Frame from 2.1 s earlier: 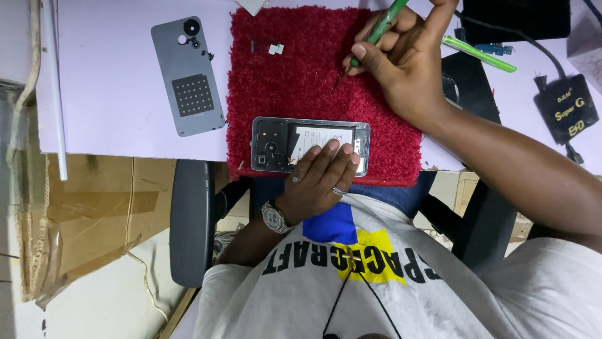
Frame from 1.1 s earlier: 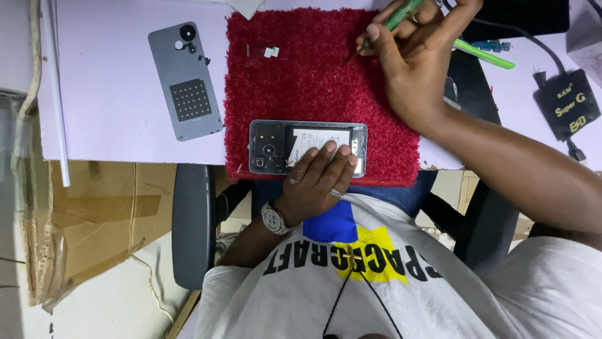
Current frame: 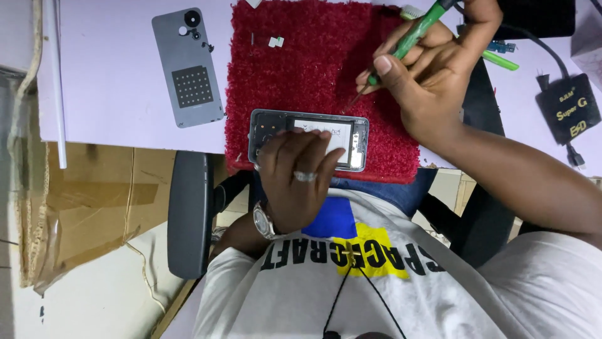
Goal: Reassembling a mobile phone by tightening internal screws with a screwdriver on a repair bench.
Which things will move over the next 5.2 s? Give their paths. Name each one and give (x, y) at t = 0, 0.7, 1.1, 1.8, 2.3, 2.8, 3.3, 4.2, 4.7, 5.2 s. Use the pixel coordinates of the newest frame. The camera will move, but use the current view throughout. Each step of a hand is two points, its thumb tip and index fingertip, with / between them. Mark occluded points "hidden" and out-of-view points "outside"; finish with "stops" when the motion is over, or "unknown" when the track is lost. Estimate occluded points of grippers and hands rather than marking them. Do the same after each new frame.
green precision screwdriver: (406, 44) (392, 63) (393, 65) (399, 64) (388, 84) (385, 94) (382, 104) (376, 103) (380, 101) (384, 98)
left hand: (343, 150)/(327, 140) (335, 125)/(330, 123) (336, 125)/(330, 121) (355, 169)/(341, 156) (354, 166)/(342, 155) (349, 170)/(341, 153) (347, 166)/(340, 152) stops
right hand: (380, 54)/outside (364, 81)/(430, 16) (364, 86)/(435, 20) (371, 78)/(423, 29) (377, 97)/(416, 48) (372, 140)/(357, 113) (369, 127)/(370, 82) (359, 129)/(364, 87) (363, 129)/(372, 76) (368, 119)/(377, 73)

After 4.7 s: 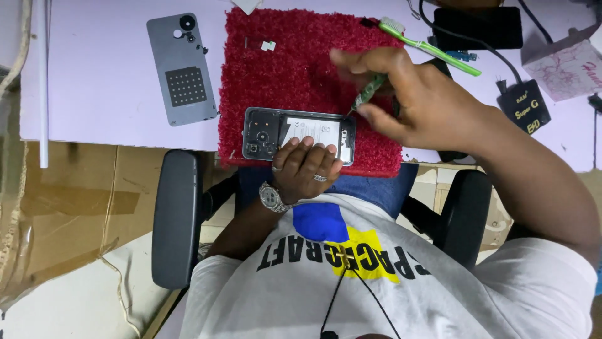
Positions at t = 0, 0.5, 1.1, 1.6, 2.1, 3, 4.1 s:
green precision screwdriver: (368, 92) (371, 89) (380, 21) (340, 12) (338, 13) (404, 76) (395, 81)
right hand: (353, 119)/(361, 69) (357, 110)/(365, 65) (356, 34)/outside (323, 15)/outside (322, 20)/outside (377, 81)/(434, 39) (371, 88)/(426, 46)

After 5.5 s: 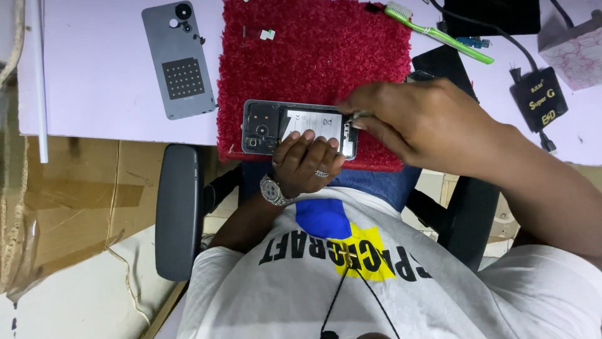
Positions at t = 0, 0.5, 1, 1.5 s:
green precision screwdriver: (360, 115) (367, 105) stops
right hand: (360, 124)/(346, 89) (361, 123)/(356, 89) (353, 131)/(352, 89) (352, 129)/(357, 97)

